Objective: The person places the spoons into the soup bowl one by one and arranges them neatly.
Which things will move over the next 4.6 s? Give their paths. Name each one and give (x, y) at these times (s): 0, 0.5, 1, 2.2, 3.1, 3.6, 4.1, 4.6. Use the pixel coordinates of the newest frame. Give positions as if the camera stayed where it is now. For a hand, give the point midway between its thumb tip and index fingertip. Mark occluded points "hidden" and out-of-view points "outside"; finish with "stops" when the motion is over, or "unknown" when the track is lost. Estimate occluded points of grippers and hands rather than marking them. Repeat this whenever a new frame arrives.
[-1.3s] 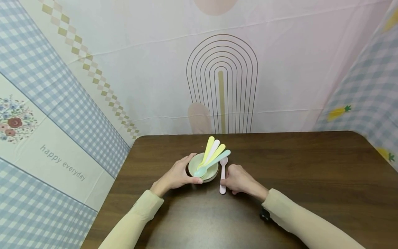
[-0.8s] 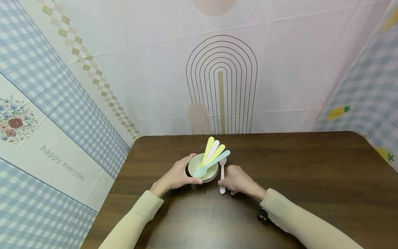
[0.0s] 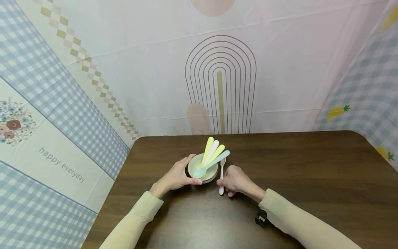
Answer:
pale pink plastic spoon: (222, 175) (221, 175) (224, 174) (235, 162) (231, 157) (228, 157) (222, 157) (220, 163)
right hand: (223, 186) (223, 187) (224, 185) (234, 175) (231, 170) (232, 167) stops

